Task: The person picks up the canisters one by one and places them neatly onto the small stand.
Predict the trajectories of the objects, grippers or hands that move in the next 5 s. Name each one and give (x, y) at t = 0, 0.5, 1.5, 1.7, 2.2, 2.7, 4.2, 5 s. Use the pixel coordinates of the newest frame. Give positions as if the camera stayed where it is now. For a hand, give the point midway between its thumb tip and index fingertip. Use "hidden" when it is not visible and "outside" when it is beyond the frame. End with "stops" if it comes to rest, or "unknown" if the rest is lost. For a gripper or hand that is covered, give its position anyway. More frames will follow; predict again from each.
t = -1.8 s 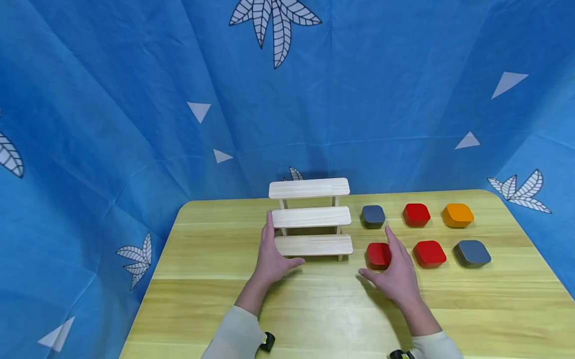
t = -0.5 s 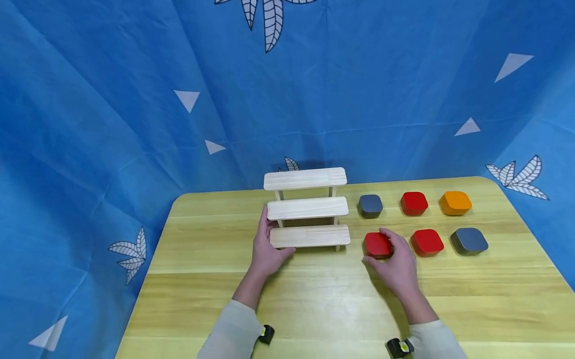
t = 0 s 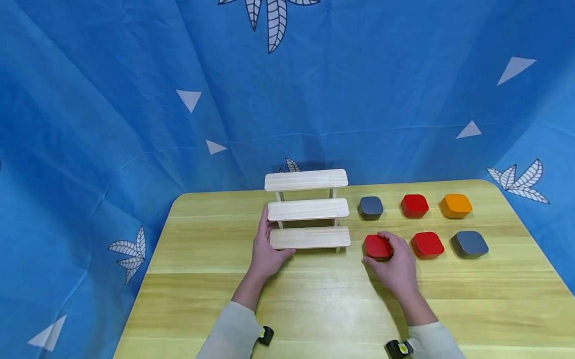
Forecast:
red square canister: (377, 247) (379, 246) (383, 235) (383, 234) (385, 229) (384, 224) (372, 214) (362, 209)
right hand: (373, 245) (375, 243) (379, 233) (379, 231) (380, 226) (379, 222) (368, 211) (358, 207)

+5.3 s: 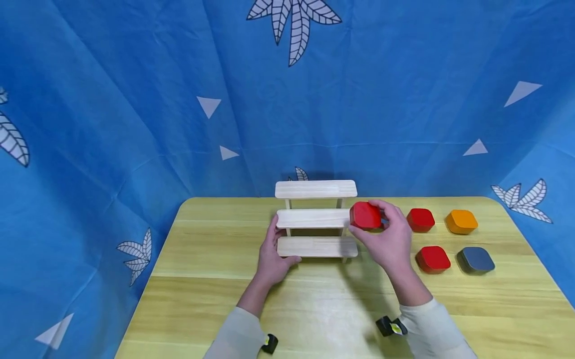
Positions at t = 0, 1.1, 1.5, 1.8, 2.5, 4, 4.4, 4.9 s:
red square canister: (366, 215) (344, 206) (338, 203) (332, 200) (322, 196) (303, 186) (299, 184) (295, 183)
right hand: (362, 213) (340, 204) (333, 201) (328, 199) (318, 195) (300, 186) (296, 183) (292, 182)

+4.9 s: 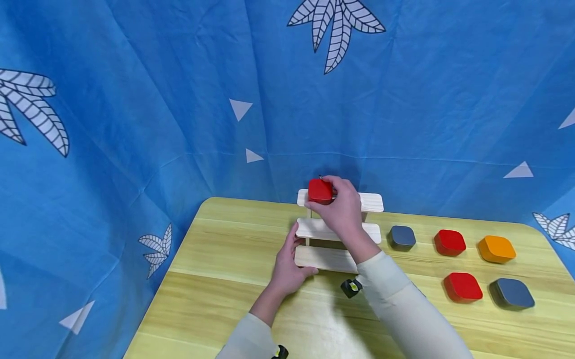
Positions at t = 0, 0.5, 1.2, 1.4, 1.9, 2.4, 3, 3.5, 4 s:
right hand: (317, 190) (315, 190) (317, 191) (319, 193) (324, 194) (330, 196) (339, 198) (348, 201) (359, 202)

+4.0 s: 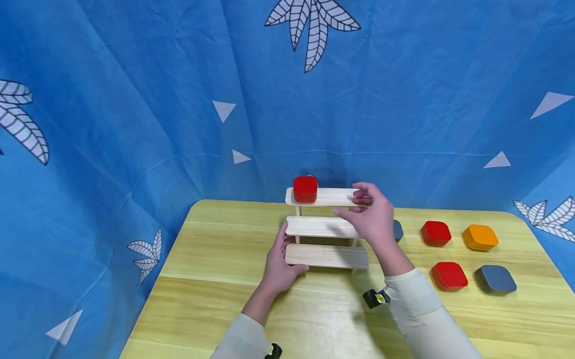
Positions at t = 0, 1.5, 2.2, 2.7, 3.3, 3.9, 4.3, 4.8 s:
right hand: (345, 198) (382, 203) (386, 208) (389, 212) (387, 219) (385, 224) stops

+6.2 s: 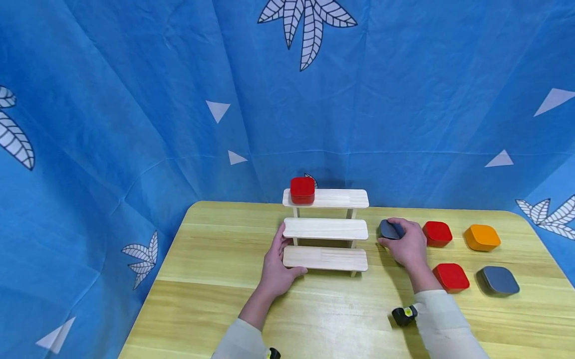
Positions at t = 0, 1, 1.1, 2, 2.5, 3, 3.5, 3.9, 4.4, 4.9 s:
dark gray square canister: (390, 229) (392, 225) (392, 225) (391, 220) (390, 217) (390, 213) (390, 210) (389, 209) (388, 206) (387, 204)
right hand: (386, 228) (387, 224) (387, 223) (387, 217) (386, 214) (386, 211) (386, 208) (386, 206) (384, 203) (383, 201)

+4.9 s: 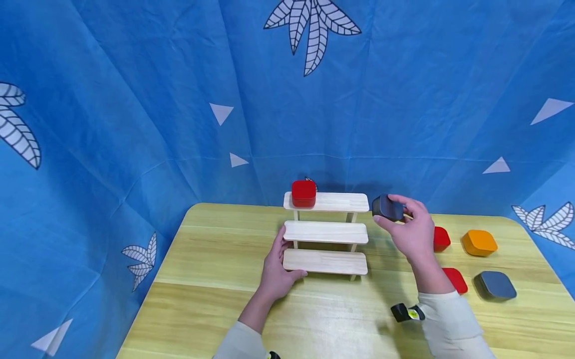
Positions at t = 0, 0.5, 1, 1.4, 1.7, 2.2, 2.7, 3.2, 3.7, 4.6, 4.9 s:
dark gray square canister: (387, 208) (385, 207) (382, 204) (377, 203) (373, 202) (368, 199) (363, 197) (357, 197) (353, 196) stops
right hand: (383, 205) (380, 204) (378, 202) (373, 200) (369, 198) (364, 197) (358, 196) (352, 195) (347, 195) (344, 196) (350, 191)

